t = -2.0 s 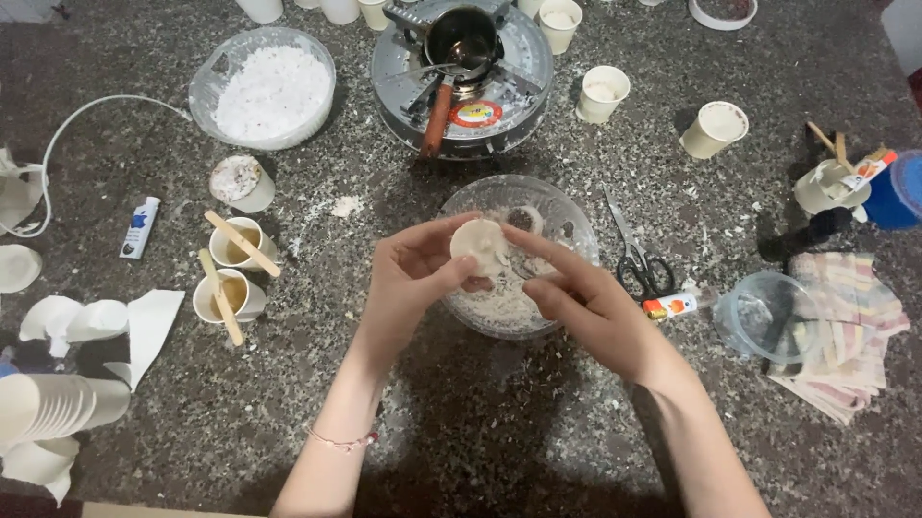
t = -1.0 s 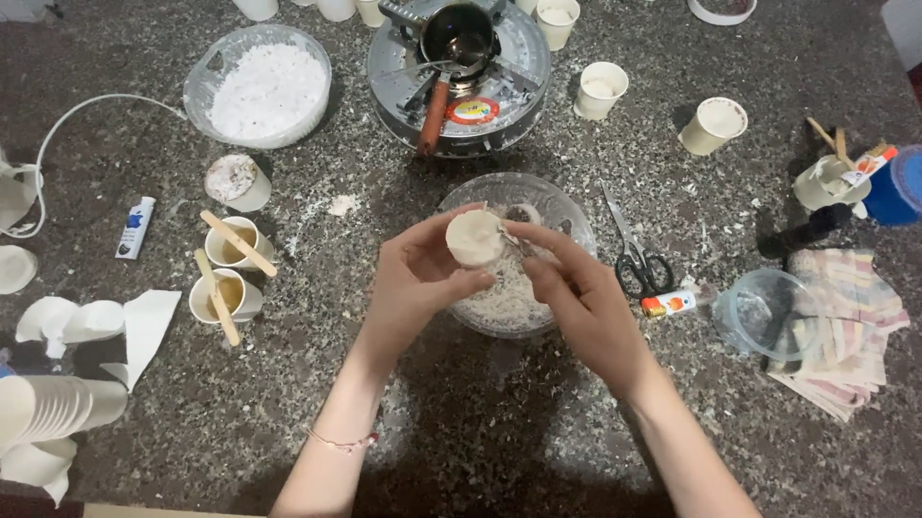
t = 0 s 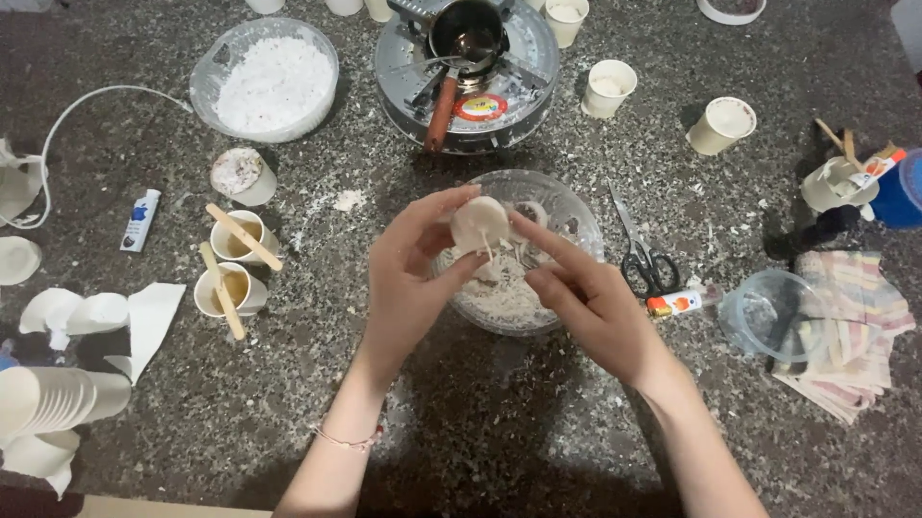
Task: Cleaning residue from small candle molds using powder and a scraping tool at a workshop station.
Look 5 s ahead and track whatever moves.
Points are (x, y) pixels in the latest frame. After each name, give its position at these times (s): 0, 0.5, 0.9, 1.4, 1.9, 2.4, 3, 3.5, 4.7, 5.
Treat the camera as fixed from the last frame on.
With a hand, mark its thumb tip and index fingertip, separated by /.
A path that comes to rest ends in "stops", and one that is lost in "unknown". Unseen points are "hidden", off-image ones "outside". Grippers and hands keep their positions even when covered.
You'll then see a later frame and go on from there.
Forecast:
small white wax candle: (480, 226) (490, 235) (494, 240) (494, 242) (496, 244) (496, 245) (492, 243) (496, 248) (491, 248) (499, 253)
thin metal scraping tool: (524, 260) (532, 257) (537, 243) (536, 251) (535, 256) (534, 257) (529, 284) (532, 264) (532, 274) (541, 256)
left hand: (496, 258)/(471, 192) (502, 276)/(487, 208) (504, 284)/(491, 211) (503, 281)/(490, 210) (506, 284)/(493, 213) (509, 288)/(496, 215) (502, 284)/(489, 211) (502, 285)/(496, 217) stops
right hand: (538, 275)/(515, 219) (548, 273)/(522, 223) (558, 269)/(532, 214) (552, 266)/(528, 222) (545, 267)/(518, 228) (549, 276)/(523, 234) (544, 291)/(517, 227) (542, 272)/(516, 235) (546, 280)/(512, 238) (550, 274)/(521, 241)

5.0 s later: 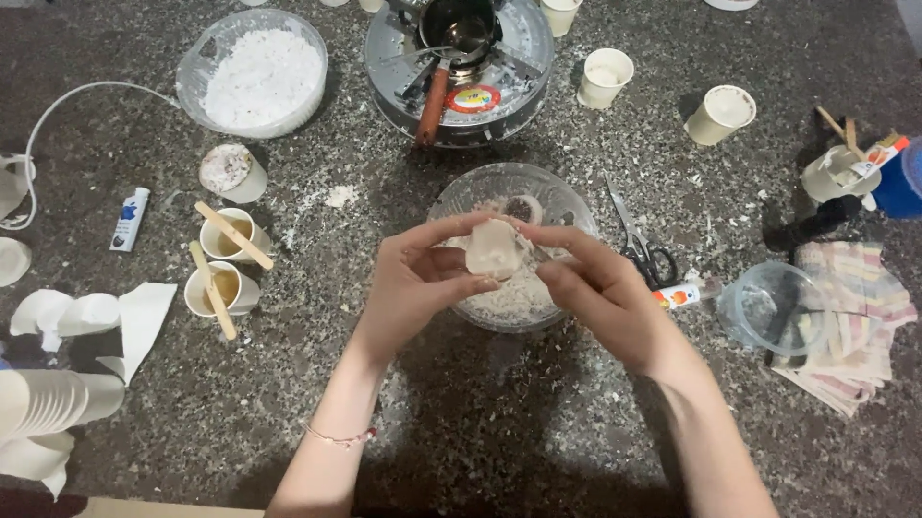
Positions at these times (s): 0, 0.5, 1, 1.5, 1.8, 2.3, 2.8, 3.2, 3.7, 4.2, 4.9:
small white wax candle: (493, 249) (494, 250) (490, 250) (487, 247) (492, 255) (482, 228) (479, 230) (490, 245) (481, 237) stops
thin metal scraping tool: (536, 252) (530, 251) (530, 257) (526, 277) (531, 256) (520, 263) (521, 260) (528, 250) (519, 266) stops
left hand: (498, 288)/(494, 217) (498, 287)/(494, 217) (496, 285)/(495, 216) (496, 283)/(492, 217) (498, 293)/(498, 222) (478, 252)/(477, 214) (488, 259)/(463, 173) (498, 275)/(493, 210) (492, 267)/(487, 208) (487, 259)/(479, 202) (487, 260)/(486, 208)
right hand: (544, 270)/(515, 236) (534, 267)/(512, 234) (537, 275)/(508, 241) (538, 287)/(507, 225) (534, 270)/(507, 240) (532, 278)/(508, 214) (530, 278)/(505, 215) (539, 266)/(513, 238) (526, 278)/(502, 227) (525, 280)/(503, 218) (525, 272)/(499, 234)

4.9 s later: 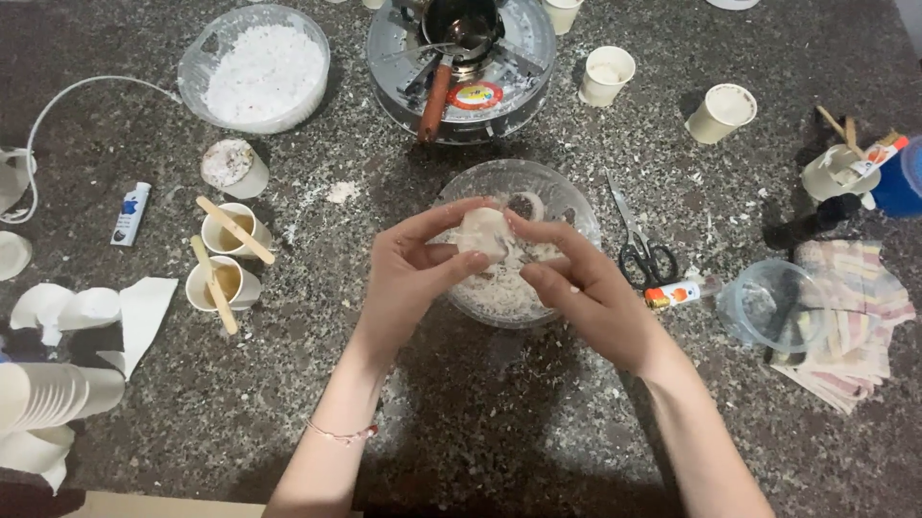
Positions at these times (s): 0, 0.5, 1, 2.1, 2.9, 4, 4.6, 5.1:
left hand: (492, 257)/(490, 205) (489, 253)/(473, 191) (488, 255)/(470, 192) (496, 264)/(482, 198) (499, 266)/(487, 201) (495, 261)/(483, 200) (497, 265)/(487, 203) (495, 260)/(482, 195)
right hand: (530, 268)/(504, 231) (524, 276)/(506, 220) (523, 275)/(502, 206) (525, 280)/(504, 228) (533, 264)/(506, 221) (532, 278)/(508, 223) (530, 260)/(506, 227) (530, 278)/(510, 218)

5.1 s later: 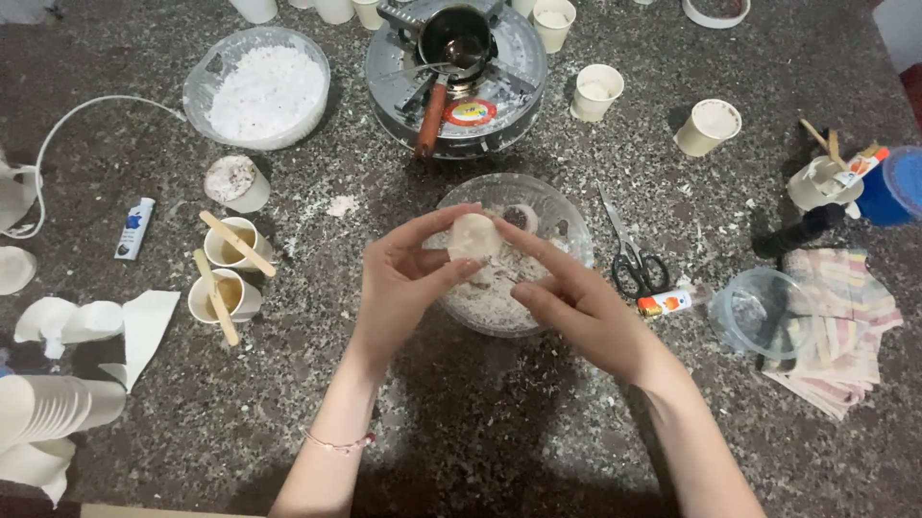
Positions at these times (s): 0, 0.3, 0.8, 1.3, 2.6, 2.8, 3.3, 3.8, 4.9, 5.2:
thin metal scraping tool: (509, 278) (515, 260) (512, 273) (519, 263) (516, 260) (508, 277) (504, 271) (506, 280) (506, 287) (522, 262)
right hand: (522, 288)/(502, 230) (529, 273)/(504, 234) (528, 284)/(505, 242) (528, 272)/(508, 233) (526, 273)/(502, 230) (524, 284)/(495, 238) (522, 283)/(495, 236) (523, 289)/(497, 228) (519, 295)/(498, 227) (538, 277)/(510, 233)

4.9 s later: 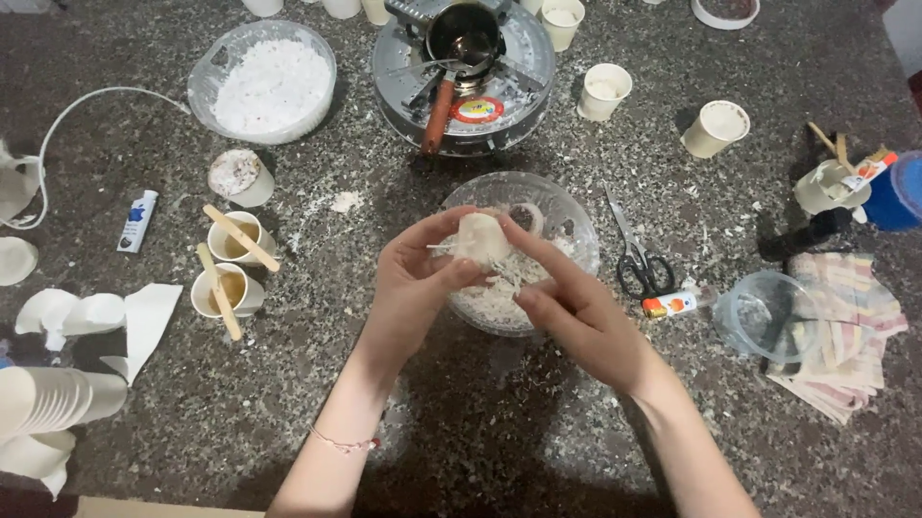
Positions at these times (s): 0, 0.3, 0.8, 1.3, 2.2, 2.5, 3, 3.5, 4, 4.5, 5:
thin metal scraping tool: (513, 285) (530, 260) (527, 260) (518, 265) (519, 264) (524, 253) (518, 258) (516, 279) (516, 282) (518, 285) (526, 258)
left hand: (483, 267)/(475, 212) (496, 274)/(489, 218) (493, 272)/(487, 216) (494, 269)/(486, 213) (491, 274)/(481, 215) (495, 274)/(487, 218) (494, 273)/(486, 217) (496, 274)/(483, 215) (490, 274)/(479, 215) (489, 276)/(486, 219) (493, 282)/(491, 227)
right hand: (526, 294)/(505, 225) (545, 275)/(518, 230) (542, 266)/(516, 231) (530, 280)/(503, 226) (531, 282)/(507, 234) (535, 268)/(510, 237) (531, 275)/(509, 238) (530, 288)/(504, 235) (532, 293)/(511, 234) (531, 299)/(505, 235) (534, 276)/(510, 241)

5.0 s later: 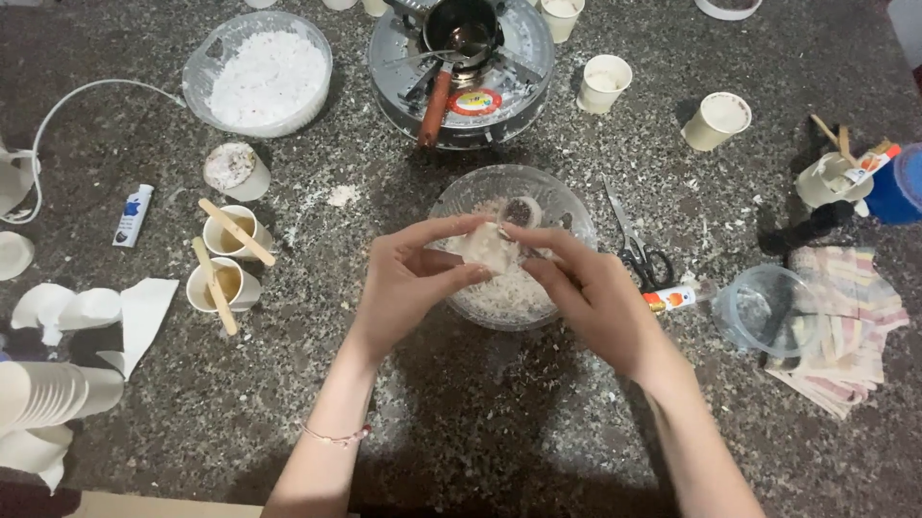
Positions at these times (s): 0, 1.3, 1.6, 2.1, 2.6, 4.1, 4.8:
thin metal scraping tool: (521, 252) (526, 246) (539, 235) (514, 259) (522, 248) (524, 259) (515, 254)
left hand: (488, 276)/(487, 221) (500, 278)/(488, 218) (473, 252)/(496, 234) (496, 267)/(482, 207) (498, 267)/(487, 212) (499, 268)/(484, 206) (491, 263)/(479, 207)
right hand: (530, 269)/(506, 235) (534, 261)/(513, 234) (548, 251)/(528, 223) (530, 274)/(508, 222) (524, 255)/(501, 228) (538, 270)/(512, 227) (521, 267)/(501, 230)

